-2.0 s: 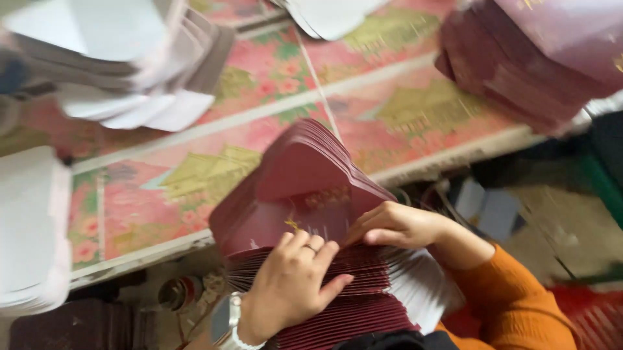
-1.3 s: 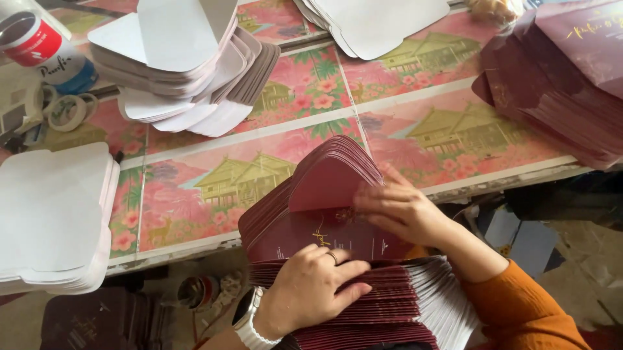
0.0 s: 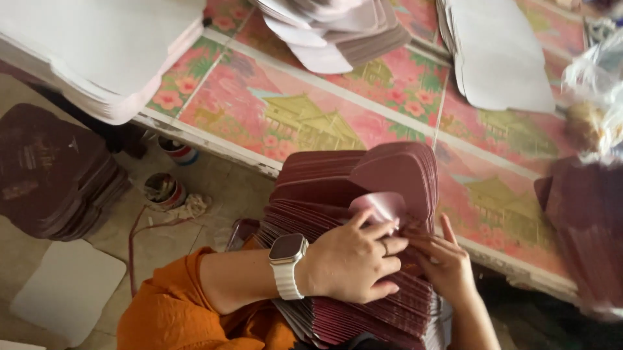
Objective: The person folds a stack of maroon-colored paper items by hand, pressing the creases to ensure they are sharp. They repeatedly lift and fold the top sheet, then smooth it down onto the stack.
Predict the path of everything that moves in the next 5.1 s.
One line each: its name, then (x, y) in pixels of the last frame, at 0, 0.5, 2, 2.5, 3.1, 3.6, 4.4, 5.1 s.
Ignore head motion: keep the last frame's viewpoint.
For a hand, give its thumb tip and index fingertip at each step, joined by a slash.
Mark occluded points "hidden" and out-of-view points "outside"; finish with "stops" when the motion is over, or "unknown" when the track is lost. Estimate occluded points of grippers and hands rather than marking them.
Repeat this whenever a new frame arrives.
stack of maroon paper envelopes: (355, 253) (363, 247) (358, 256) (361, 256) (361, 249) (382, 256) stops
left hand: (396, 289)/(391, 265) (406, 289)/(399, 266) (403, 297)/(385, 269) (407, 292)/(389, 264) (400, 292)/(391, 262) (406, 293)/(401, 265) (413, 299)/(408, 260) (410, 293)/(404, 257)
right hand: (410, 251)/(407, 243) (419, 239)/(410, 228) (405, 221)/(402, 203) (408, 224)/(412, 200) (417, 236)/(412, 219) (417, 234)/(407, 224) (415, 221)/(419, 200) (420, 254)/(408, 249)

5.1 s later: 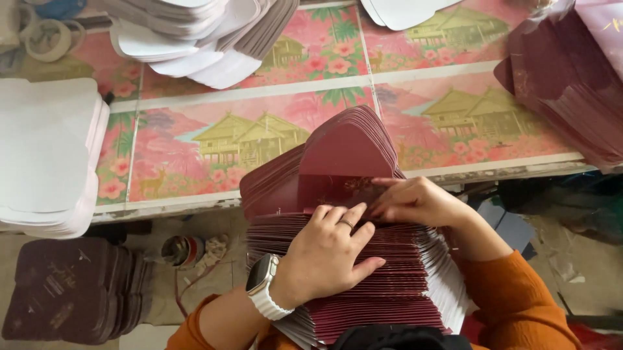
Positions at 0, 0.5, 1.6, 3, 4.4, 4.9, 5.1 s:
stack of maroon paper envelopes: (346, 238) (349, 235) (336, 244) (362, 238) (341, 243) stops
left hand: (383, 262)/(368, 228) (381, 262)/(370, 224) (375, 238)/(373, 230) (382, 238)/(370, 235) (371, 252)/(375, 209) (377, 243)/(390, 196) (377, 242)/(361, 223)
right hand: (383, 218)/(374, 216) (386, 213)/(375, 216) (373, 204)/(367, 196) (384, 188)/(377, 158) (380, 181)/(368, 172) (387, 171)/(379, 172) (368, 191)/(359, 159)

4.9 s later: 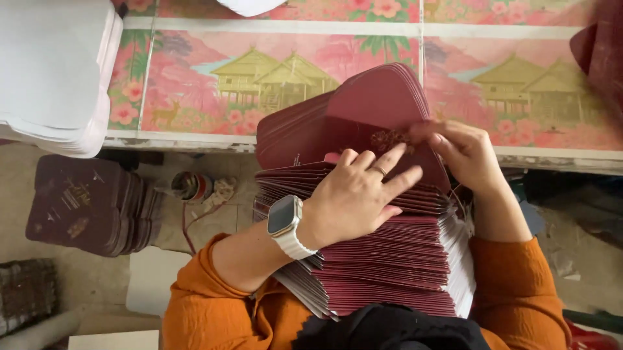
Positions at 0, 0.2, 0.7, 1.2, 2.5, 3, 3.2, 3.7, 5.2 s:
stack of maroon paper envelopes: (365, 202) (360, 203) (352, 204) (352, 204) (358, 201) (362, 189) (359, 187) (362, 188) (356, 199)
left hand: (395, 211)/(422, 164) (396, 210)/(382, 188) (392, 217)/(381, 188) (395, 208)/(384, 181) (393, 200)/(384, 169) (402, 196)/(393, 168) (405, 195)/(408, 167) (406, 200)/(397, 168) (392, 207)/(386, 177)
right hand: (424, 137)/(413, 136) (394, 156)/(392, 118) (384, 156)/(381, 124) (393, 149)/(388, 138) (385, 151)/(386, 111) (408, 161)/(398, 147) (413, 147)/(397, 156) (415, 150)/(410, 160) (396, 149)/(393, 132)

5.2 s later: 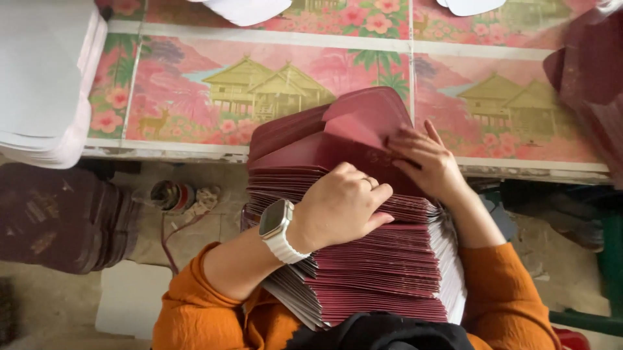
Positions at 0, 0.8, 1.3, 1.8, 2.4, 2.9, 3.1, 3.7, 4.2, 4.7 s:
stack of maroon paper envelopes: (352, 214) (360, 214) (356, 212) (355, 197) (352, 213) (348, 216) (341, 211) (342, 216) (340, 220) (346, 217)
left hand: (389, 223)/(382, 193) (386, 221)/(404, 172) (388, 221)/(403, 173) (400, 212)/(389, 174) (396, 220)/(374, 191) (392, 219)/(372, 187) (395, 228)/(377, 193) (392, 230)/(382, 183) (390, 235)/(378, 190) (389, 243)/(381, 193)
right hand: (390, 165)/(388, 148) (394, 162)/(399, 127) (391, 154)/(395, 118) (402, 158)/(391, 119) (391, 167)/(384, 143) (388, 172)/(386, 155) (418, 166)/(394, 170) (392, 160)/(395, 121) (397, 179)/(393, 169) (418, 151)/(420, 126)

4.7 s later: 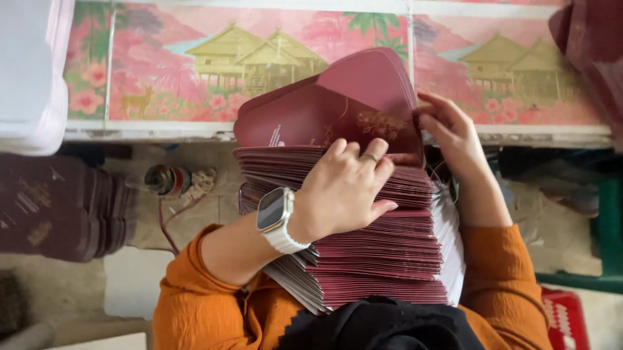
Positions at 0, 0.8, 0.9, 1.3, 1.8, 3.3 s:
stack of maroon paper envelopes: (349, 190) (364, 201) (364, 200) (362, 202) (360, 202) (369, 206)
left hand: (393, 213)/(384, 162) (399, 202)/(388, 156) (400, 204)/(387, 154) (392, 206)/(384, 162) (388, 198)/(379, 154) (372, 166)/(367, 116)
right hand: (421, 118)/(422, 91) (416, 120)/(411, 129) (418, 114)/(417, 126) (397, 135)/(389, 122) (385, 128)/(380, 107) (417, 117)/(397, 120)

